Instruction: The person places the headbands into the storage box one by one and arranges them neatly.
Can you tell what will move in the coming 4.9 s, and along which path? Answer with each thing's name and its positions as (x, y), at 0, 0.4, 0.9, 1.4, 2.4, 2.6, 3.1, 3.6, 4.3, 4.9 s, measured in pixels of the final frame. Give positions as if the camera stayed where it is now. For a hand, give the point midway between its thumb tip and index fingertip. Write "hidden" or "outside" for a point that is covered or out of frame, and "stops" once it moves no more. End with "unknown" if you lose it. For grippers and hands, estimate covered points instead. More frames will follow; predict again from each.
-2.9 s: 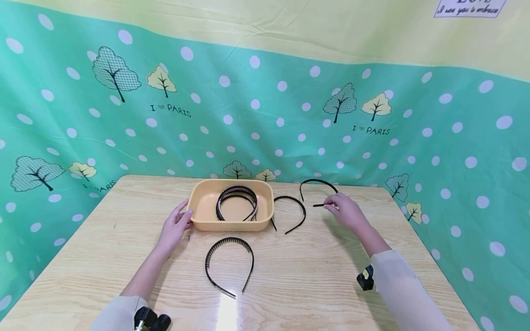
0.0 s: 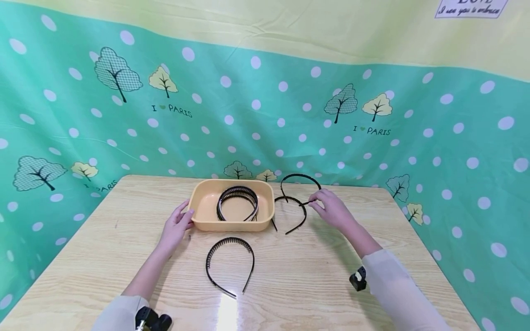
thin black headband: (301, 175) (297, 174) (290, 174) (284, 174) (268, 175) (264, 175) (257, 178) (251, 180) (244, 183) (240, 184)
right hand: (307, 204) (304, 204) (297, 204) (291, 205) (275, 207) (270, 207) (264, 209) (259, 211) (250, 214) (245, 216)

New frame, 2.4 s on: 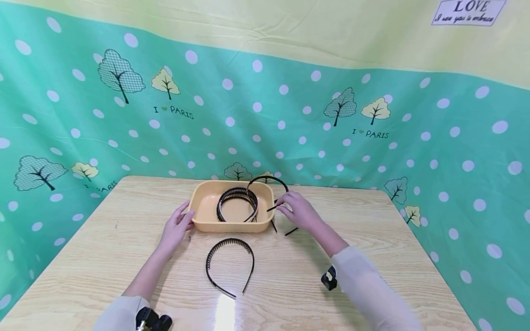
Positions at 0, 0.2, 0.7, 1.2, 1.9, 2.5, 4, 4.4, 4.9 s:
thin black headband: (268, 177) (264, 177) (258, 179) (252, 181) (245, 184) (241, 185) stops
right hand: (275, 208) (271, 208) (265, 210) (259, 212) (250, 215) (246, 216) stops

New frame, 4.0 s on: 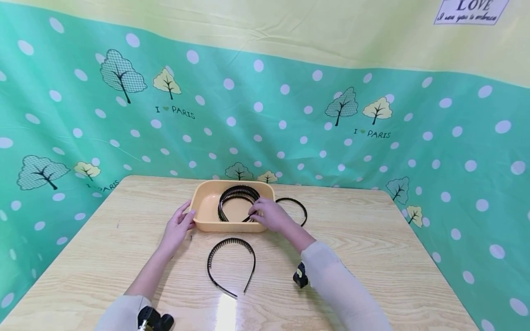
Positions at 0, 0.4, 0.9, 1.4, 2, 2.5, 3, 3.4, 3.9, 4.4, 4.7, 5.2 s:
right hand: (246, 218) (246, 218) (246, 218) (246, 214) (253, 203) (267, 194) (285, 192) (294, 197) (297, 202) (298, 207) stops

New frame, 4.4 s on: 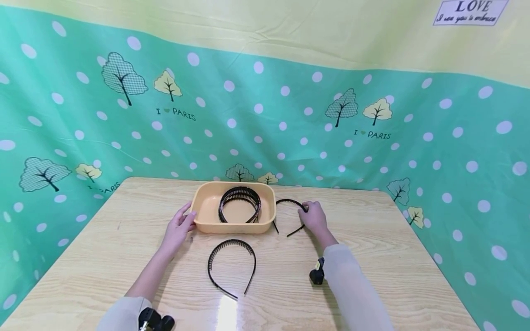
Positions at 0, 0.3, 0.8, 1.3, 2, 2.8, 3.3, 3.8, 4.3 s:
thin black headband: (289, 200) (289, 200) (292, 200) (294, 198) (295, 194) (299, 189) (299, 185) (299, 181) (296, 177)
right hand: (299, 208) (299, 208) (302, 208) (305, 206) (308, 203) (312, 199) (313, 195) (313, 191) (310, 187)

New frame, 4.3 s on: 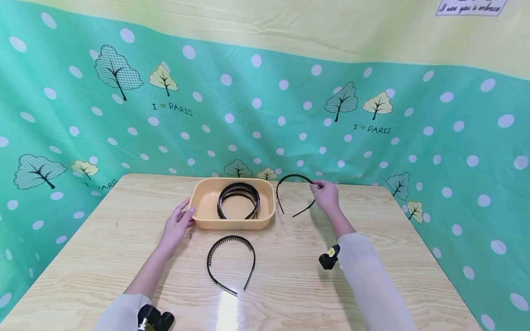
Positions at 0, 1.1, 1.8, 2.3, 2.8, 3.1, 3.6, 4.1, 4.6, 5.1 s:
thin black headband: (295, 175) (283, 170) (274, 169) (267, 169) (260, 167) (256, 169) (248, 170) (244, 172) (240, 174) (240, 175)
right hand: (310, 183) (297, 179) (287, 178) (281, 177) (273, 177) (269, 179) (261, 181) (257, 182) (253, 184) (253, 184)

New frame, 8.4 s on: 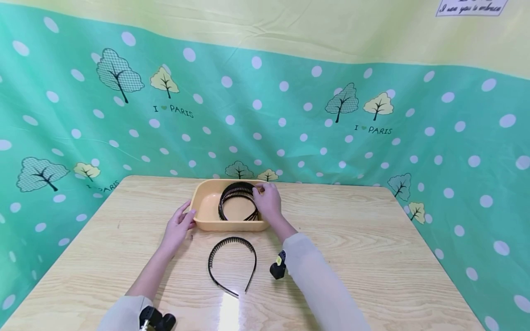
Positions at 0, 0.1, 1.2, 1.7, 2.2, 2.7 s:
right hand: (251, 188) (250, 188) (252, 199) (251, 211) (247, 226) (244, 236)

